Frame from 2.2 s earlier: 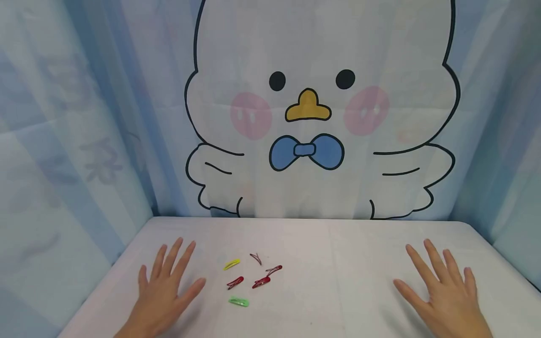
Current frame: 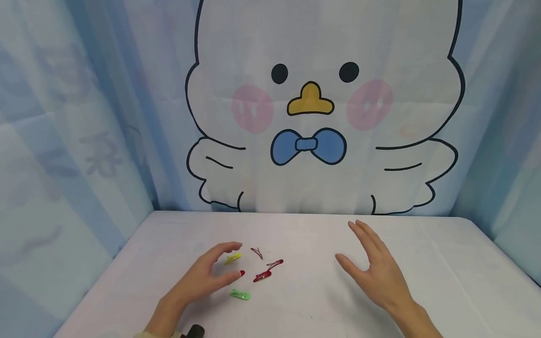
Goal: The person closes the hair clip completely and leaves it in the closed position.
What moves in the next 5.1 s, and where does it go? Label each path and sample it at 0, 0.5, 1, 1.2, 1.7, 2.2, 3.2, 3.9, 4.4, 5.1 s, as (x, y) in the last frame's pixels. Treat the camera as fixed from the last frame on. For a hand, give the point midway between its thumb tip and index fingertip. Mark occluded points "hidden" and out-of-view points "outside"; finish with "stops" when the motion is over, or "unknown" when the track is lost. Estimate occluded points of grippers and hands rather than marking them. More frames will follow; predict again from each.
yellow snap hair clip: (233, 258) (233, 258) (233, 258) (233, 258) (233, 257) (234, 257) (272, 248) (293, 250) (299, 256) (303, 258)
left hand: (244, 256) (238, 258) (234, 253) (235, 255) (237, 254) (237, 255) (273, 246) (292, 246) (298, 252) (303, 255)
right hand: (343, 237) (340, 238) (341, 238) (342, 238) (340, 240) (339, 241) (324, 245) (312, 244) (308, 251) (308, 259)

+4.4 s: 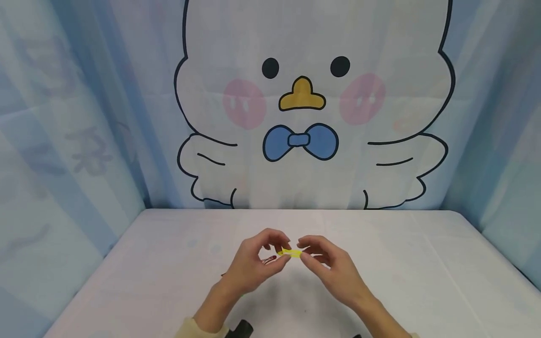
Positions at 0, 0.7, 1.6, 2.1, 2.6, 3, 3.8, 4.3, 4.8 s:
right hand: (300, 247) (300, 255) (303, 254) (303, 254) (302, 258) stops

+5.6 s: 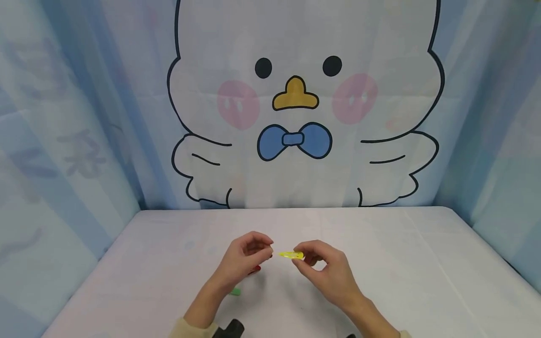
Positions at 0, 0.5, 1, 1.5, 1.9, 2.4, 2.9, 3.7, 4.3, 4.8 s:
yellow snap hair clip: (292, 254) (303, 251) (318, 250) (332, 248) (340, 247) (349, 248) (354, 248) (353, 256) (355, 261) (355, 263)
green snap hair clip: (235, 292) (235, 292) (235, 292) (235, 292) (230, 291) (230, 292) (233, 280) (240, 277) (247, 271) (256, 263)
left hand: (275, 246) (250, 244) (237, 274) (236, 287) (233, 290) (232, 292) (235, 281) (243, 277) (249, 272) (257, 263)
right hand: (296, 256) (306, 252) (321, 250) (334, 249) (343, 247) (351, 246) (357, 247) (356, 256) stops

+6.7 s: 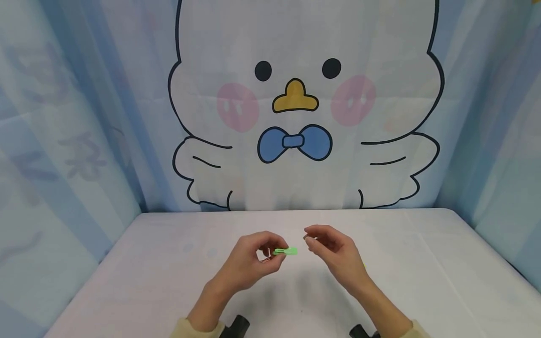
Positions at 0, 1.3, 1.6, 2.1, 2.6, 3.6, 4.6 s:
right hand: (307, 236) (294, 252) (295, 253) (296, 253) (295, 254) stops

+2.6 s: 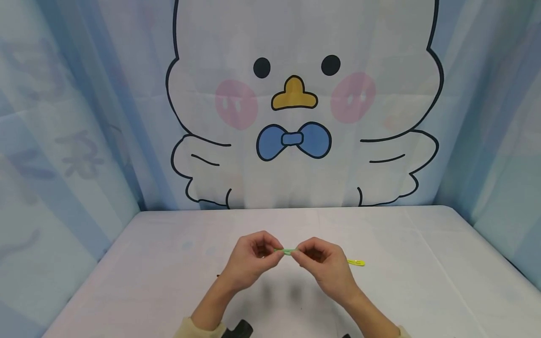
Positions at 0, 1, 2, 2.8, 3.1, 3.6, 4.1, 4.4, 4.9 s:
green snap hair clip: (288, 252) (288, 252) (289, 254) (287, 252) (287, 252) (290, 251) (313, 248) (326, 251) (344, 255)
left hand: (283, 251) (284, 251) (284, 250) (257, 240) (240, 244) (229, 257) (232, 273) (230, 276) (230, 277)
right hand: (294, 252) (294, 255) (292, 256) (293, 254) (293, 255) (296, 253) (319, 250) (331, 252) (347, 254)

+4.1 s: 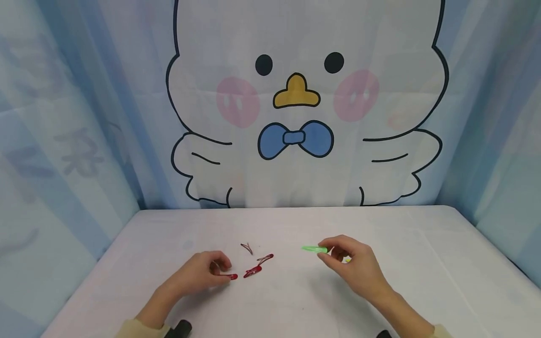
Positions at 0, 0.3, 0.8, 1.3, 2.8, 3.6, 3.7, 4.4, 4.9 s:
green snap hair clip: (315, 249) (329, 251) (347, 255) (355, 263) (361, 273) stops
red snap hair clip: (228, 276) (228, 276) (229, 276) (231, 277) (238, 266) (244, 265) (243, 264) (255, 255) (271, 252)
left hand: (232, 273) (231, 276) (231, 277) (230, 278) (239, 264) (243, 262) (244, 262) (256, 253) (268, 251)
right hand: (321, 251) (333, 253) (350, 255) (357, 263) (363, 273) (364, 269) (364, 267) (347, 249) (332, 244)

